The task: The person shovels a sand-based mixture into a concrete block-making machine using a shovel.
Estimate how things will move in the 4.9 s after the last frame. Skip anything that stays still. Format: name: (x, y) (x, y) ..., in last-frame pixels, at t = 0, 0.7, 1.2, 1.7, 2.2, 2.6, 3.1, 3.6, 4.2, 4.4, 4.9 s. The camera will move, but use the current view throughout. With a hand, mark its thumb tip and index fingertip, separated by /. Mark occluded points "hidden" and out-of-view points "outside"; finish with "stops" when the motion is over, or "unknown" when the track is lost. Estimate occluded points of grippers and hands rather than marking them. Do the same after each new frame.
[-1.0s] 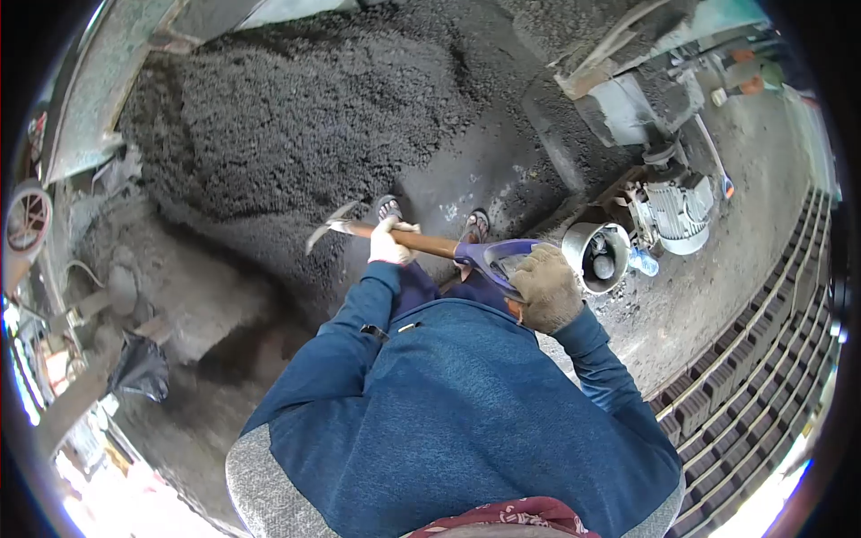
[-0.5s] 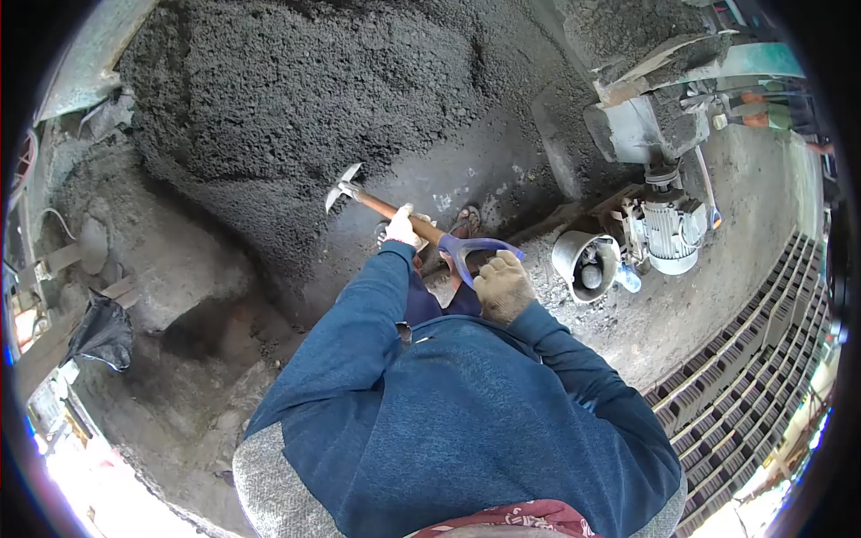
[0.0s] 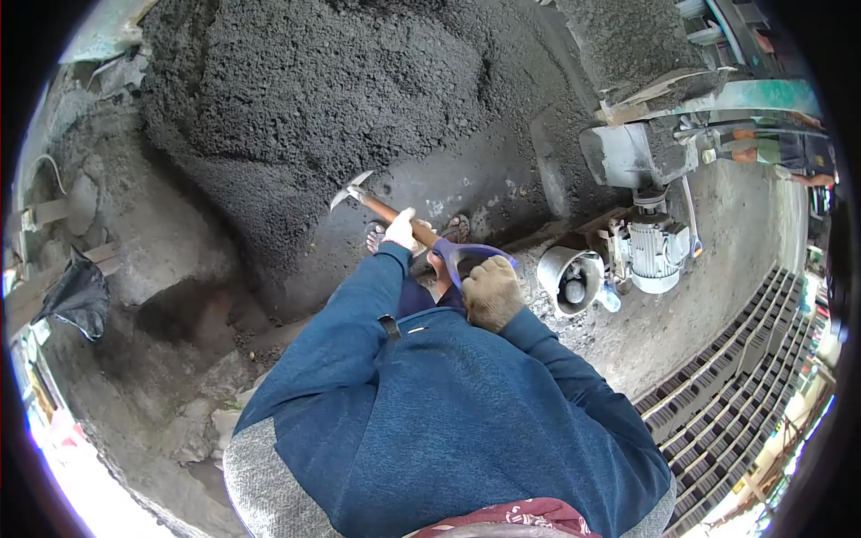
shovel with wooden shaft and blue D-grip: (408, 226) (410, 179) (360, 186) (288, 240) (346, 229) (366, 242) (322, 253) (386, 229) (684, 113) (745, 108) (537, 63)
left hand: (412, 210)/(419, 218) (343, 280)/(346, 279) (297, 357)/(308, 356) (301, 343)/(311, 340) (357, 207)/(370, 205) (380, 229)/(383, 230) (332, 240)/(336, 243) (358, 198)/(372, 207) (720, 89)/(709, 95) (752, 77)/(741, 89) (570, 78)/(551, 89)
right hand: (470, 297)/(475, 293) (462, 219)/(476, 205) (389, 153)/(411, 140) (292, 233)/(296, 216) (476, 179)/(479, 180) (483, 251)/(481, 240) (424, 253)/(426, 250) (524, 272)/(525, 268) (605, 382)/(596, 379) (591, 412)/(601, 414) (428, 332)/(453, 340)

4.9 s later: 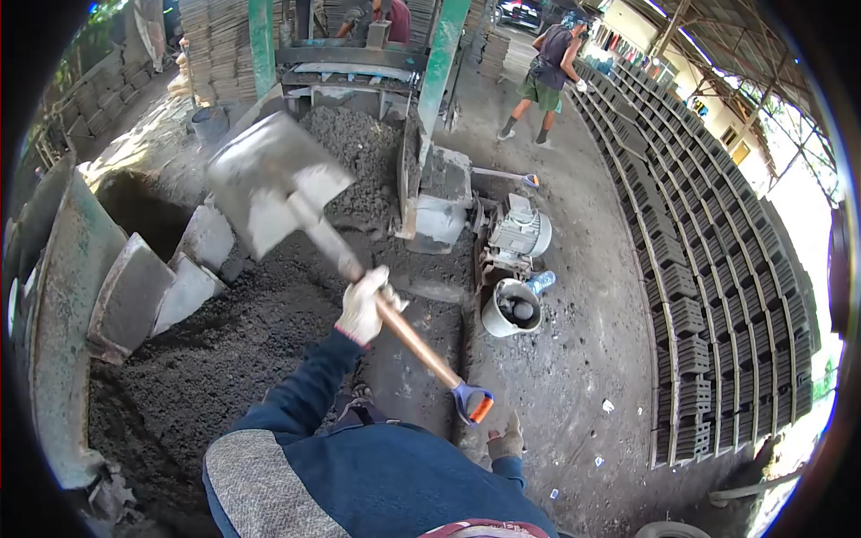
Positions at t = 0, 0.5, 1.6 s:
shovel with wooden shaft and blue D-grip: (363, 282) (394, 300) (353, 188)
left hand: (381, 270)/(381, 284) (399, 276)/(401, 290) (363, 165)/(362, 168)
right hand: (492, 432)/(506, 417) (496, 463)/(496, 460) (419, 321)/(415, 326)

